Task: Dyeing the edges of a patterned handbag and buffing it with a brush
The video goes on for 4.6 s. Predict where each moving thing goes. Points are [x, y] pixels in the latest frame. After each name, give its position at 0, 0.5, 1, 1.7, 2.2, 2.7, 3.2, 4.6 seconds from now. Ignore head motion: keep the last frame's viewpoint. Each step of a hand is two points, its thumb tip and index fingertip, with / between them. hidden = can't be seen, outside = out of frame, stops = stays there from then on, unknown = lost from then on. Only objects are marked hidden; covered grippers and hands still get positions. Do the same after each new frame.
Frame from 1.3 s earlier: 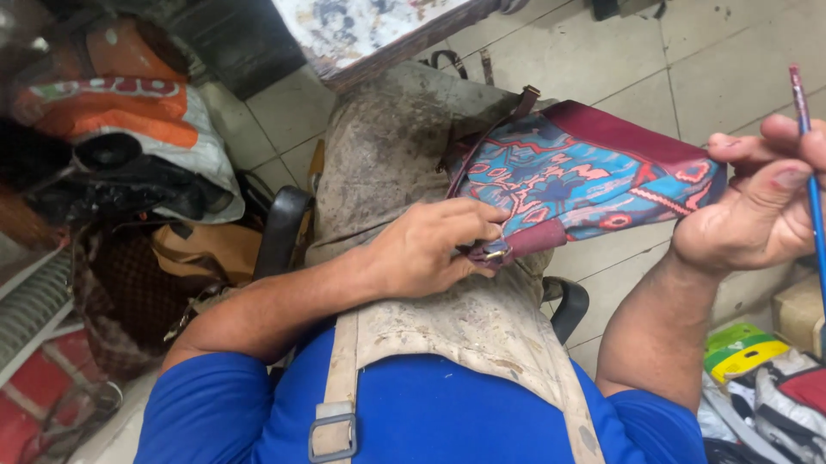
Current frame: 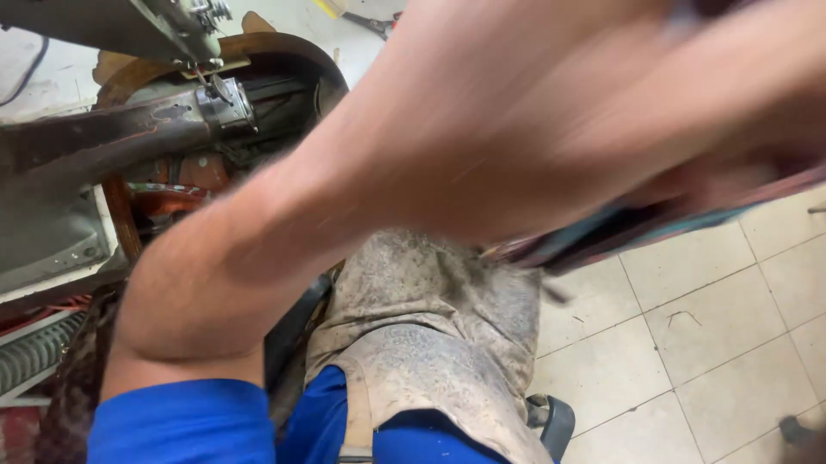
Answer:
blue and pink patterned handbag with maroon trim: [671, 217] [406, 228] [381, 217] [347, 224] [358, 232] [360, 233] [358, 234] [364, 243]
thin blue paintbrush: hidden [614, 176] [604, 106] [487, 60] [565, 45] [476, 63] [554, 39] [554, 69]
left hand: [516, 291]/[508, 262] [375, 300]/[369, 279] [368, 294]/[346, 265] [374, 290]/[345, 258] [392, 294]/[365, 271] [399, 294]/[369, 272] [399, 296]/[367, 276] [403, 293]/[374, 288]

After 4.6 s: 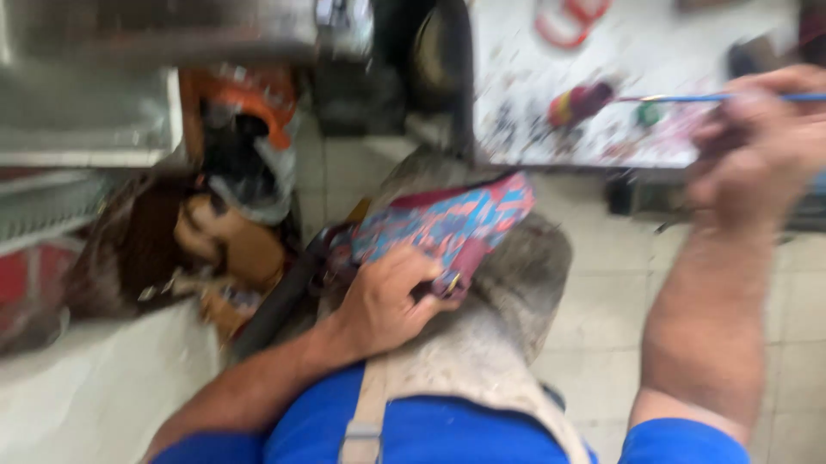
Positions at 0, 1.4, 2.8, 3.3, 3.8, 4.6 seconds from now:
thin blue paintbrush: [723, 98] [578, 308] [577, 302] [580, 295] [577, 298] [573, 309]
left hand: [460, 299]/[432, 285] [448, 308]/[443, 321] [448, 312]/[443, 325] stops
right hand: [734, 105]/[751, 96] [525, 299]/[546, 299] [518, 300]/[539, 301] [523, 282]/[543, 287] [520, 282]/[540, 288] [511, 305]/[530, 305]

